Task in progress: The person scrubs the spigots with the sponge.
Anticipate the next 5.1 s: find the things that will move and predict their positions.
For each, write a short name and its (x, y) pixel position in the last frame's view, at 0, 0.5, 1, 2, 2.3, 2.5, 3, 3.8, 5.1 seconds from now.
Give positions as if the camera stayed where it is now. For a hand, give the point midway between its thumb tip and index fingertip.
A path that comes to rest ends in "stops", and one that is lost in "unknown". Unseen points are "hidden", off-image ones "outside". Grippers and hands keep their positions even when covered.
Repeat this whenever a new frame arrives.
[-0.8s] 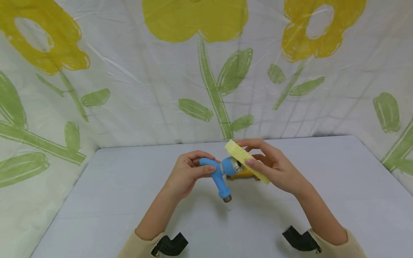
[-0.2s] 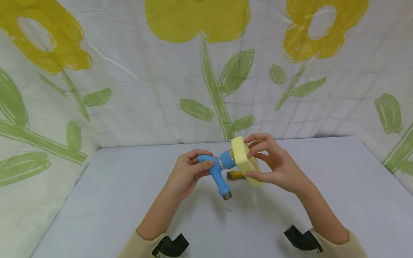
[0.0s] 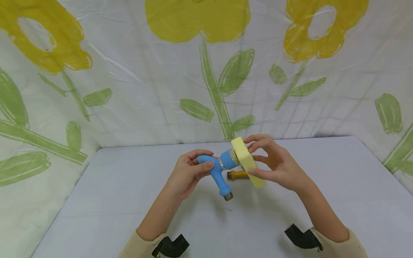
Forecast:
blue spigot: (216, 170) (220, 171) (221, 171) (210, 164) (206, 162) (203, 163) (201, 164) (202, 169) (202, 170)
yellow sponge: (247, 162) (249, 161) (249, 160) (274, 163) (280, 163) (283, 164) (289, 164) (288, 166) (287, 167)
left hand: (210, 159) (214, 161) (214, 160) (205, 163) (204, 159) (202, 159) (200, 160) (202, 167) (202, 168)
right hand: (246, 162) (244, 152) (242, 150) (267, 153) (274, 153) (278, 155) (283, 155) (282, 157) (279, 159)

